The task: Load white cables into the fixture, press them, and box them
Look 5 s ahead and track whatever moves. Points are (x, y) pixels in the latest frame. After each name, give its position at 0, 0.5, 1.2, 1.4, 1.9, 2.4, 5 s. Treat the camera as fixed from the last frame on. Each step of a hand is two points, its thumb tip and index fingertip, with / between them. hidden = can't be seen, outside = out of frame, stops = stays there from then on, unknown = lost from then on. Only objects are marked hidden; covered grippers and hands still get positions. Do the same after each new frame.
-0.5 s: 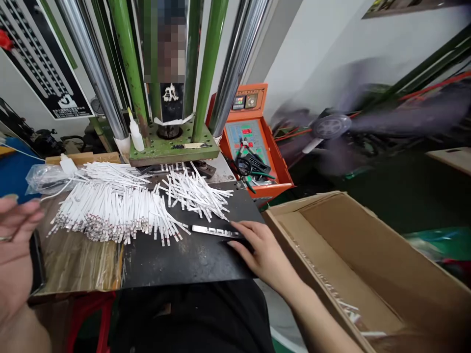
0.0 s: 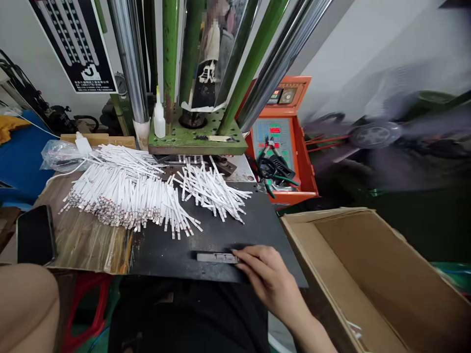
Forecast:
slotted metal fixture bar: (224, 258) (209, 256) (216, 255) (214, 254) (228, 255) (226, 255) (218, 256)
small bunch of white cables: hidden hidden (272, 252) (259, 258) (296, 288) (255, 276) (255, 272)
short white cable: hidden hidden hidden (163, 211) (204, 261) (218, 269) hidden
right hand: (241, 258)/(231, 250) (206, 229)/(201, 220) (249, 251)/(245, 254) (241, 255)/(236, 259) (259, 258)/(249, 258) (245, 258)/(241, 265) (287, 195)/(256, 208)

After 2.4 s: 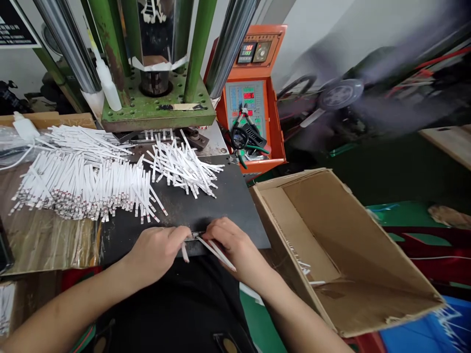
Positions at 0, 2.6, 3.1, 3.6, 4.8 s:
slotted metal fixture bar: hidden (205, 214) (189, 212) (202, 219) (179, 221)
left hand: (179, 240)/(185, 243) (179, 211)/(186, 207) (182, 215)/(183, 213) (150, 214)/(155, 213) (166, 247)/(168, 249)
right hand: (210, 237)/(206, 245) (240, 172)/(216, 187) (195, 208)/(196, 210) (231, 228)/(223, 223) (195, 222)/(188, 226)

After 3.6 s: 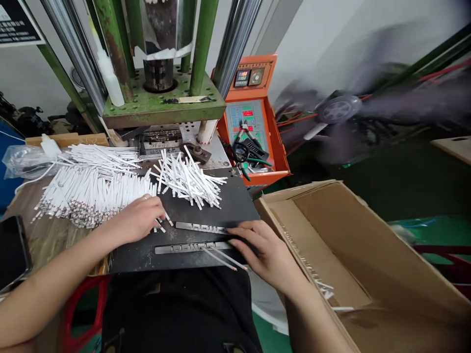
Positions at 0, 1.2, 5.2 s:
left hand: (158, 222)/(162, 222) (173, 255)/(175, 257) (121, 283)/(121, 296)
right hand: (236, 238)/(229, 233) (201, 231)/(194, 235) (226, 267)/(224, 267)

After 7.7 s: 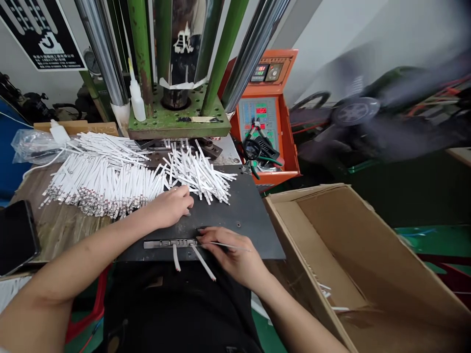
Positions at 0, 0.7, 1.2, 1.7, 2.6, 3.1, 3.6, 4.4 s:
slotted metal fixture bar: hidden hidden hidden hidden hidden hidden (173, 128) (217, 215)
small bunch of white cables: (173, 142) (173, 142) (173, 142) (173, 142) (173, 142) (173, 142) (174, 141) (198, 175)
short white cable: (219, 245) (216, 259) (216, 257) (211, 257) stops
short white cable: hidden (108, 212) (170, 258) (166, 257) stops
left hand: (185, 212)/(185, 210) (139, 226)/(135, 215) (161, 244)/(165, 248) (153, 211)/(159, 203) (158, 252)/(177, 222) (152, 156)/(161, 145) (157, 122)/(161, 123) (196, 209)/(198, 205)
right hand: (209, 239)/(203, 245) (210, 244)/(203, 237) (212, 243)/(203, 238) (175, 206)/(179, 201) (178, 228)/(168, 214) (202, 128)/(194, 122) (198, 123)/(194, 127) (198, 179)/(206, 170)

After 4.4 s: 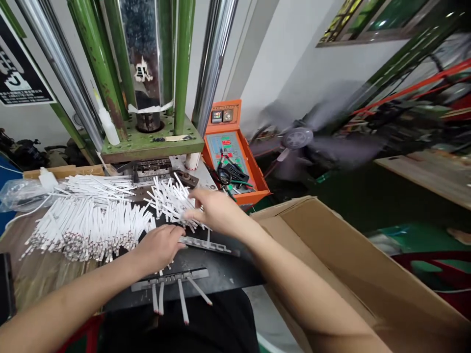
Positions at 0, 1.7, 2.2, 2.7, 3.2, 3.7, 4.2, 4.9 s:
slotted metal fixture bar: (206, 245) (219, 247) (219, 247) (219, 247) (219, 247) (213, 252) (171, 279) (190, 273)
slotted metal fixture bar: (170, 279) (156, 168) (156, 175) (156, 175) (156, 175) hidden hidden hidden
short white cable: (161, 298) (155, 178) (152, 176) (152, 176) (152, 176) hidden hidden hidden
short white cable: (183, 301) (163, 178) (161, 175) (161, 175) (161, 175) hidden hidden hidden
short white cable: (199, 291) (169, 177) (167, 175) (167, 175) (167, 175) hidden hidden hidden
short white cable: (155, 297) (150, 178) (147, 176) (147, 176) (147, 176) hidden hidden hidden
short white cable: hidden hidden hidden hidden hidden (161, 250) (132, 245) (166, 287)
small bunch of white cables: hidden hidden hidden hidden hidden hidden (154, 238) (220, 257)
left hand: (184, 241)/(185, 237) (143, 176)/(152, 164) (129, 262)/(142, 255) (117, 308)/(117, 327) (113, 318)/(117, 333) (161, 263)/(166, 265) (132, 262)/(135, 248) (171, 279)/(172, 282)
right hand: (181, 213)/(187, 203) (170, 171)/(158, 166) (211, 280)/(191, 288) (228, 283)/(230, 285) unknown

